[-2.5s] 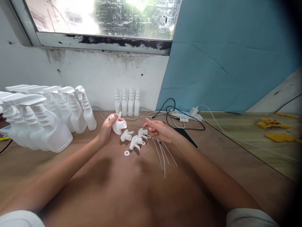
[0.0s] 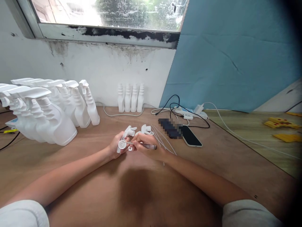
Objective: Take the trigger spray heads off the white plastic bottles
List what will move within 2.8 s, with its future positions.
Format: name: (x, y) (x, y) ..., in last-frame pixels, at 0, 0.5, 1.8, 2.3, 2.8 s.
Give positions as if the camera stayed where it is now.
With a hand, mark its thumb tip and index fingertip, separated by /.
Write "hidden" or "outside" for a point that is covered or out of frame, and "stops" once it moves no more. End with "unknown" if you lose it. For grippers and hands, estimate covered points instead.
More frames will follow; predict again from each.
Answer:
white trigger spray head: (122, 144) (126, 149) (122, 143) stops
small metal screwdriver: (145, 146) (144, 138) (157, 130) (159, 134) (159, 134)
right hand: (135, 142)/(137, 148) (136, 142)/(138, 144) (161, 128)/(157, 128) (158, 125)/(154, 123) (134, 129)/(128, 115)

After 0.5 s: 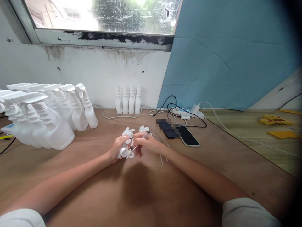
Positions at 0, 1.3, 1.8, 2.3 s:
white trigger spray head: (125, 151) (121, 146) stops
small metal screwdriver: (142, 140) (154, 132) (157, 135) (157, 135)
right hand: (134, 145)/(136, 147) (159, 129)/(155, 129) (155, 127)/(152, 124) (130, 132)/(124, 118)

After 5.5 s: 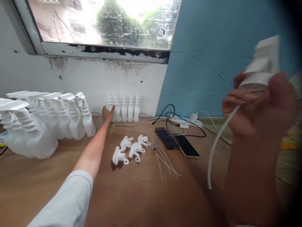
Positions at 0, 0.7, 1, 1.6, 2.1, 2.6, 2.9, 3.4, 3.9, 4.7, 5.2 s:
white trigger spray head: (262, 65) (133, 131) (130, 137) (127, 171) (124, 170) (121, 170) (121, 168) (119, 172) (122, 172) (123, 176) (129, 180)
small metal screwdriver: (155, 145) (155, 145) (155, 145) (155, 145) (155, 132) (149, 163) (148, 169) (147, 160) (153, 170) (144, 154) (144, 156)
thin plastic dip tube: (216, 142) (163, 160) (166, 166) (159, 160) (156, 164) hidden hidden hidden hidden hidden hidden
left hand: (114, 106)/(108, 106) (142, 125)/(140, 123) (136, 138)/(133, 130) (131, 158)/(135, 157) (129, 156)/(134, 157) (128, 153)/(131, 159) (129, 153)/(132, 159) (131, 156)/(132, 159) (132, 157)/(131, 158) (134, 159)/(133, 163) (136, 163)/(136, 165)
right hand: (260, 77)/(246, 71) (136, 128)/(137, 137) (133, 137)/(139, 145) (158, 141)/(153, 142) (149, 134)/(151, 133) (137, 162)/(143, 168) (136, 166)/(141, 171) (136, 156)/(147, 164) (135, 164)/(147, 170) (138, 150)/(145, 155) (139, 158)/(143, 159)

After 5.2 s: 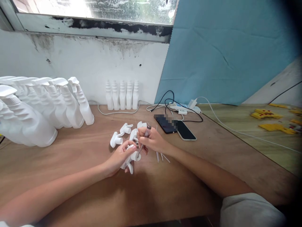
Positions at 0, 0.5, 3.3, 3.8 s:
white plastic bottle: (36, 125) (36, 125) (123, 151) (141, 137)
white trigger spray head: (131, 159) (114, 125) (107, 137) (107, 137)
white trigger spray head: (7, 92) (7, 92) hidden (168, 57)
small metal screwdriver: (144, 139) (149, 127) hidden (167, 136)
white ring gasket: (138, 156) (142, 150) stops
left hand: (136, 146)/(136, 148) (119, 124)/(118, 124) unknown
right hand: (139, 141)/(143, 142) (142, 129)/(144, 130) (128, 129)/(121, 111) (171, 78)/(153, 87)

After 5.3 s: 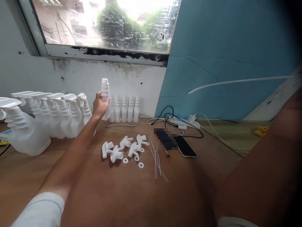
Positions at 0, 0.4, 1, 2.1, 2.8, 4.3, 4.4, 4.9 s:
white plastic bottle: (105, 101) (104, 108) (106, 108) stops
white trigger spray head: hidden hidden hidden (131, 174) (127, 167) (122, 163) (121, 163) (119, 169)
small metal screwdriver: (166, 152) (166, 152) (166, 152) (166, 152) (163, 145) (141, 163) (141, 168) (142, 155)
left hand: (109, 100)/(104, 93) (106, 107)/(101, 102) (107, 107)/(103, 102) (135, 162)/(137, 161) (129, 158)/(134, 158) (126, 154)/(127, 160) (127, 153)/(126, 161) (129, 156)/(128, 164)

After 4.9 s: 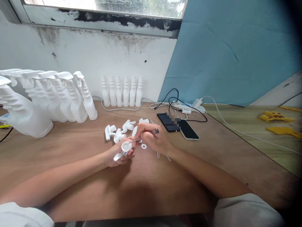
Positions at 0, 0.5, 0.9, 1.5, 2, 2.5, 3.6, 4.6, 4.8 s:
white trigger spray head: (124, 149) (130, 151) (126, 147) (127, 150) (131, 152) (130, 151) (132, 157) (107, 147) (110, 146)
small metal screwdriver: (148, 135) (149, 154) (152, 139) (146, 133) (146, 130) (142, 134) (157, 132) (153, 147) (154, 147)
left hand: (132, 137)/(132, 145) (135, 139)/(134, 143) (133, 137)/(133, 139) (135, 138)/(135, 142) (136, 140)/(136, 143) (136, 139)/(136, 143) (135, 156)/(140, 149) (109, 138)/(109, 134) (111, 139)/(111, 134)
right hand: (144, 136)/(139, 141) (142, 150)/(148, 154) (146, 136)/(145, 143) (144, 129)/(144, 133) (145, 124)/(146, 128) (142, 127)/(143, 131) (150, 133)/(151, 138) (158, 145)/(148, 144) (157, 141)/(148, 141)

